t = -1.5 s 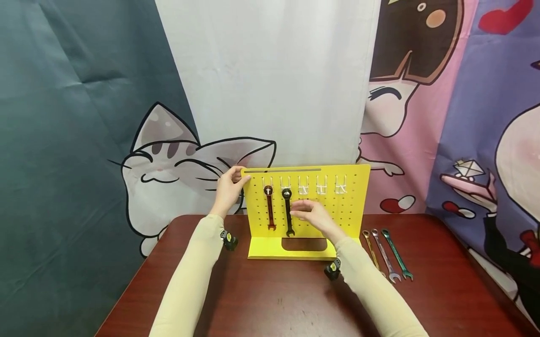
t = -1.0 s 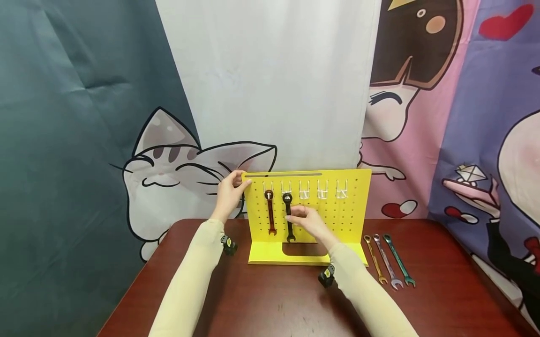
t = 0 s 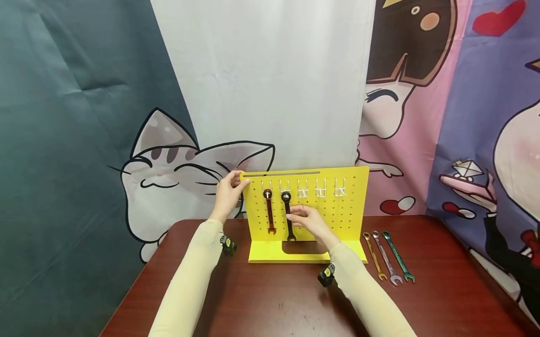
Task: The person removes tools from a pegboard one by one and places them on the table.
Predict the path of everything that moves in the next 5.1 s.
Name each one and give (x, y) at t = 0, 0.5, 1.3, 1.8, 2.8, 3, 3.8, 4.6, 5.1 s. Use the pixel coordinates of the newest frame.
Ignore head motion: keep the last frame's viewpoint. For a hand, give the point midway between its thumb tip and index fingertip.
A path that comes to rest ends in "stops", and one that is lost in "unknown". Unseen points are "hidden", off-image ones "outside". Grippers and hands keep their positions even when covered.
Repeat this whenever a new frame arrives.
black wrench: (289, 216) (287, 216) (287, 215) (289, 217) (304, 207) (313, 202) (353, 189) (396, 200) (409, 210)
right hand: (287, 214) (285, 219) (285, 214) (286, 216) (303, 206) (312, 200) (353, 185) (396, 189) (408, 197)

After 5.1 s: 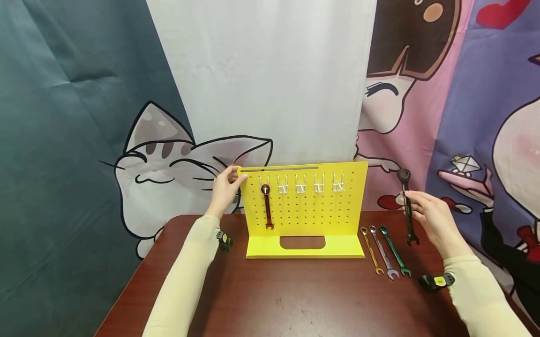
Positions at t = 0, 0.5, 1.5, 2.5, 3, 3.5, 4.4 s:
black wrench: (408, 207) (413, 218) (411, 244) (407, 250) stops
right hand: (407, 193) (412, 206) (410, 237) (407, 241) (406, 244) stops

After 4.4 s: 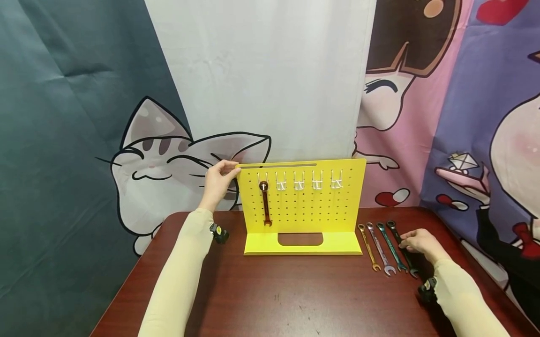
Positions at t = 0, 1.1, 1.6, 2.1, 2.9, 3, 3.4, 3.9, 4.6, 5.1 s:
right hand: (403, 244) (402, 243) (401, 244) (402, 244) (389, 226) (381, 222) (352, 218) (313, 216) (284, 212) (275, 211)

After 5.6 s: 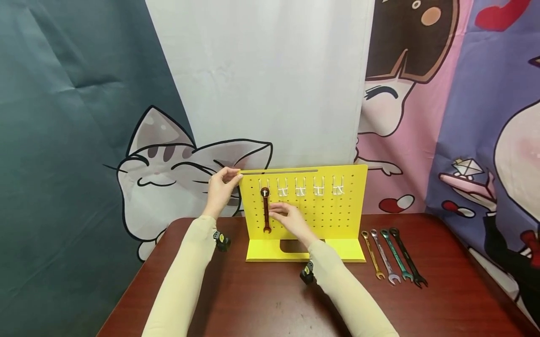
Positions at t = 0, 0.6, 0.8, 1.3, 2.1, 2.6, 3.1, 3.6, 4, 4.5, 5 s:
red wrench: (266, 210) (269, 214) (268, 214) (267, 217) (270, 216) (268, 217) (279, 211) (307, 198) (331, 190) (359, 181) (391, 180)
right hand: (268, 210) (266, 211) (265, 210) (264, 212) (267, 213) (265, 214) (276, 208) (305, 193) (330, 183) (359, 175) (390, 172)

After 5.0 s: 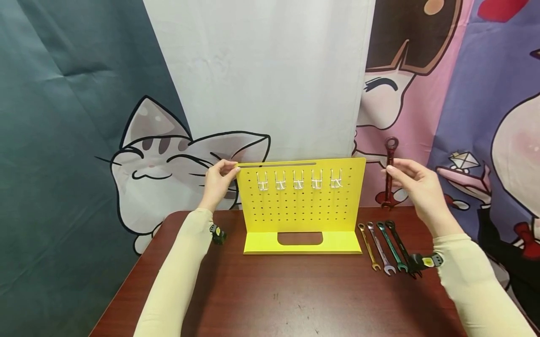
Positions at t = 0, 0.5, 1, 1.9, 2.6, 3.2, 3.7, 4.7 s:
red wrench: (390, 174) (427, 178) (429, 193) (414, 231) (413, 246) stops
right hand: (389, 167) (427, 169) (428, 184) (412, 221) (410, 236) (410, 238) stops

